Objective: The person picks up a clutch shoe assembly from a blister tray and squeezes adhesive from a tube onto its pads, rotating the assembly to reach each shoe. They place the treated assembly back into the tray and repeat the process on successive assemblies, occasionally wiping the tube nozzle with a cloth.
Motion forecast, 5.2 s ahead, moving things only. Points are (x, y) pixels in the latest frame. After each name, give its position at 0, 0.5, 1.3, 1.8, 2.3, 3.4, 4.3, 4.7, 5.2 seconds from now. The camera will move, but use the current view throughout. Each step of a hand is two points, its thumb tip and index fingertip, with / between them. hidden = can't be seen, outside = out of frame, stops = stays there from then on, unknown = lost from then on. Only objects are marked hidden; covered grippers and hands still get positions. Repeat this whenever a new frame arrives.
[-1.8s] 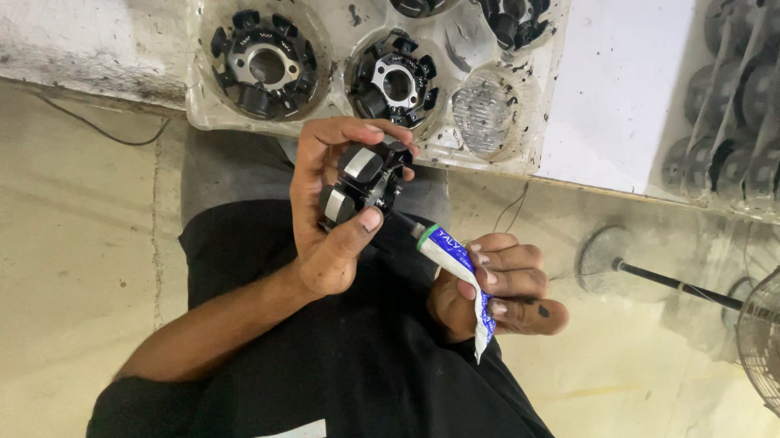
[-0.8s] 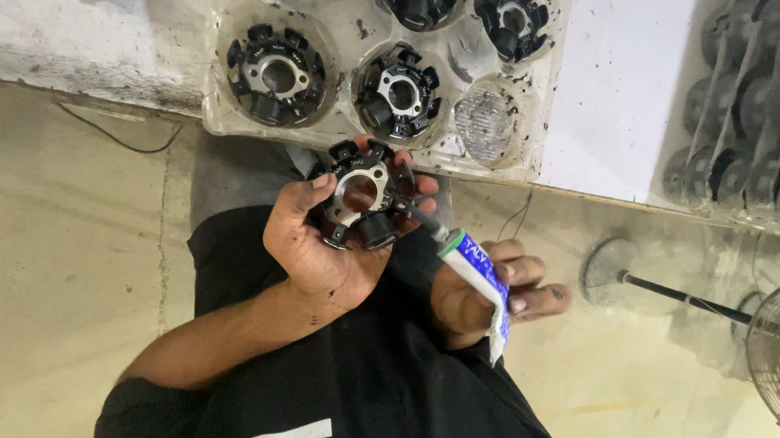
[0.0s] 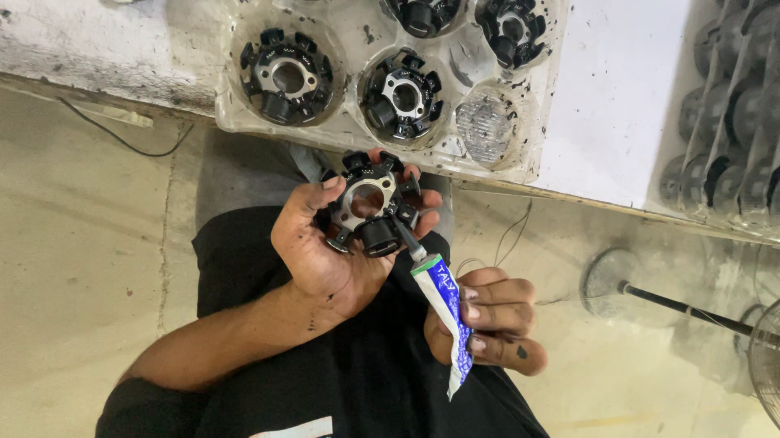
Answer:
blue and white adhesive tube: (445, 298) (454, 291) (551, 260) (529, 243) (521, 234) (472, 263) (485, 271) (514, 272) (495, 278)
black ring assembly with metal hub: (367, 202) (365, 199) (491, 139) (492, 127) stops
black ring assembly with metal hub: hidden hidden hidden hidden outside (396, 176) (409, 181) (397, 175) (388, 174)
left hand: (328, 183)/(380, 159) (327, 179)/(378, 155) (506, 114)/(515, 105) outside outside (399, 195)/(412, 136) (411, 193)/(425, 156) (354, 161)/(395, 130) (347, 143)/(401, 124)
right hand: (445, 317)/(480, 336) (470, 311)/(495, 322) (569, 273)/(574, 265) (550, 257)/(553, 243) (537, 249)/(553, 256) (482, 298)/(511, 310) (504, 299)/(521, 325) (539, 306)/(556, 315) (495, 293)/(525, 307)

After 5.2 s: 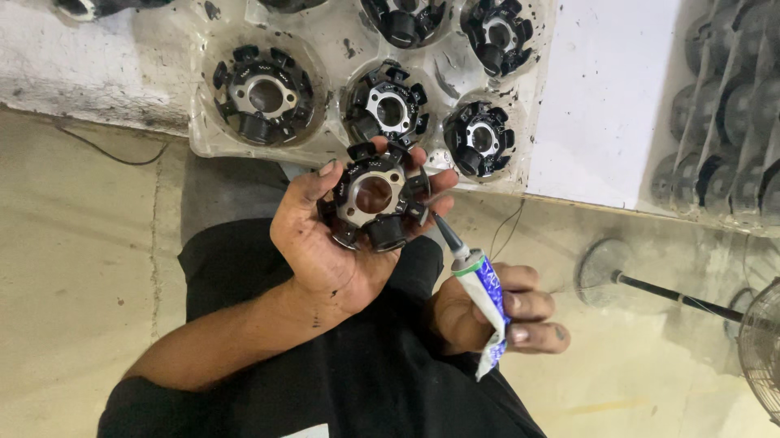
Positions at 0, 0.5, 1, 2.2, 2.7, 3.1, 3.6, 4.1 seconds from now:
blue and white adhesive tube: (486, 296) (448, 298) (450, 303) (494, 256) (473, 255) (483, 247) (435, 256) (434, 247)
black ring assembly with metal hub: hidden hidden hidden hidden hidden hidden (278, 78) (284, 119)
right hand: (487, 312)/(517, 324) (452, 321)/(479, 335) (452, 328)/(479, 339) (505, 268)/(525, 287) (482, 262)/(505, 277) (497, 255)/(511, 267) (443, 261)/(473, 267) (455, 236)/(460, 230)

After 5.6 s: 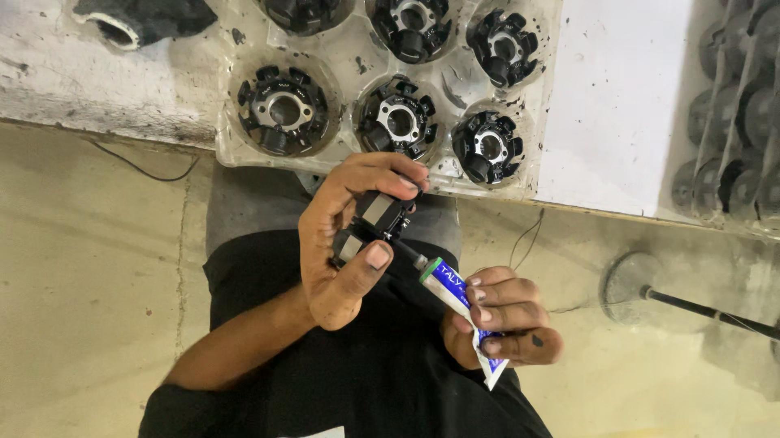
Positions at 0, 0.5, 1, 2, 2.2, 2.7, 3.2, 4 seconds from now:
blue and white adhesive tube: (457, 294) (467, 298) (472, 299) (465, 294) (451, 298) (452, 306) (482, 305) (595, 217)
black ring assembly with metal hub: (375, 227) (383, 223) (379, 222) (373, 206) (375, 210) (374, 211) (367, 208) (356, 214)
left hand: (384, 249)/(400, 196) (389, 239)/(407, 195) (361, 229)/(390, 188) (333, 182)/(382, 152) (336, 185)/(386, 157) (337, 185)/(385, 160) (327, 181)/(378, 156) (322, 174)/(376, 168)
right hand: (454, 325)/(493, 337) (469, 321)/(503, 343) (480, 321)/(510, 347) (471, 320)/(498, 328) (463, 317)/(485, 328) (461, 329)/(484, 338) (513, 324)/(521, 332) (604, 220)/(609, 246)

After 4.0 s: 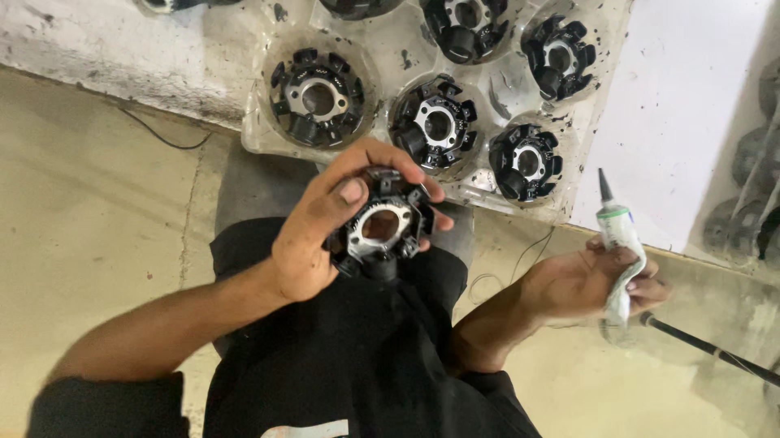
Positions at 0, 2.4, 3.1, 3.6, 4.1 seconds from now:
blue and white adhesive tube: (624, 249) (630, 232) (622, 226) (611, 218) (602, 209)
crumpled blue and white adhesive tube: hidden hidden hidden (121, 42) (175, 40)
right hand: (633, 255)/(634, 282) (647, 217)/(641, 226) (635, 210)/(630, 226) (617, 199)/(618, 224) (610, 187)/(604, 222)

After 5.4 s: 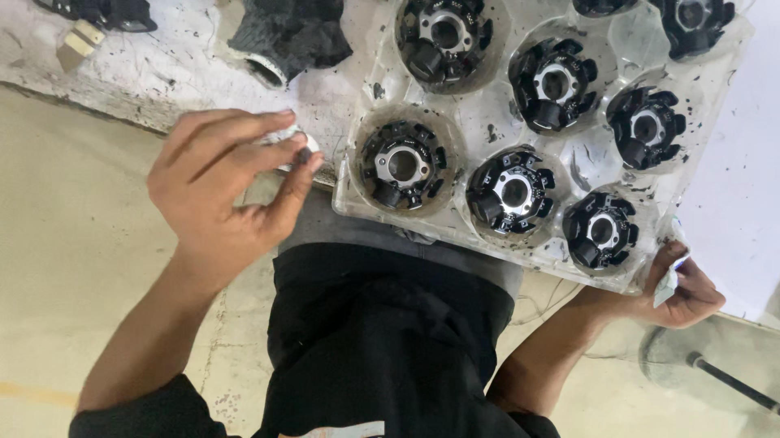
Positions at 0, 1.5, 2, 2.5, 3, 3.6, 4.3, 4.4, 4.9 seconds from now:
blue and white adhesive tube: (670, 268) (665, 265) (678, 267) (645, 257) (648, 331) (516, 363) (521, 364) (521, 365) (528, 367)
crumpled blue and white adhesive tube: (286, 140) (260, 3) outside stops
black ring assembly with metal hub: (603, 4) hidden hidden hidden (388, 158) (426, 209) (438, 224) (441, 226) (437, 220)
left hand: (314, 145)/(296, 143) (294, 31)/(290, 15) unknown
right hand: (680, 249)/(677, 283) (675, 251)/(667, 283) (683, 272)/(668, 293) (646, 248)/(645, 279) (648, 337)/(652, 357) (500, 373)/(544, 398) (510, 392)/(542, 397) (513, 387)/(549, 400) (516, 378)/(547, 395)

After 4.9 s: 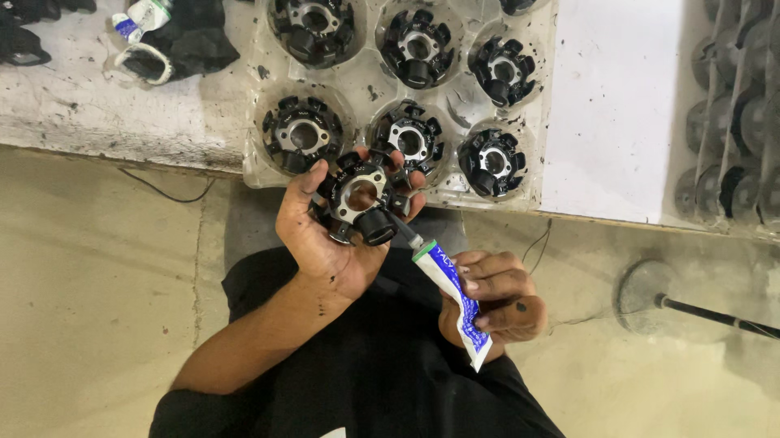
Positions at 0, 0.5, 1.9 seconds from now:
blue and white adhesive tube: (453, 290) (505, 281) (472, 318)
black ring assembly with metal hub: (361, 196) (360, 194) (399, 236)
left hand: (316, 164)/(362, 154) (311, 160)/(358, 144) (410, 248)/(422, 206)
right hand: (444, 300)/(477, 310) (508, 288)/(540, 297) (478, 340)/(511, 365)

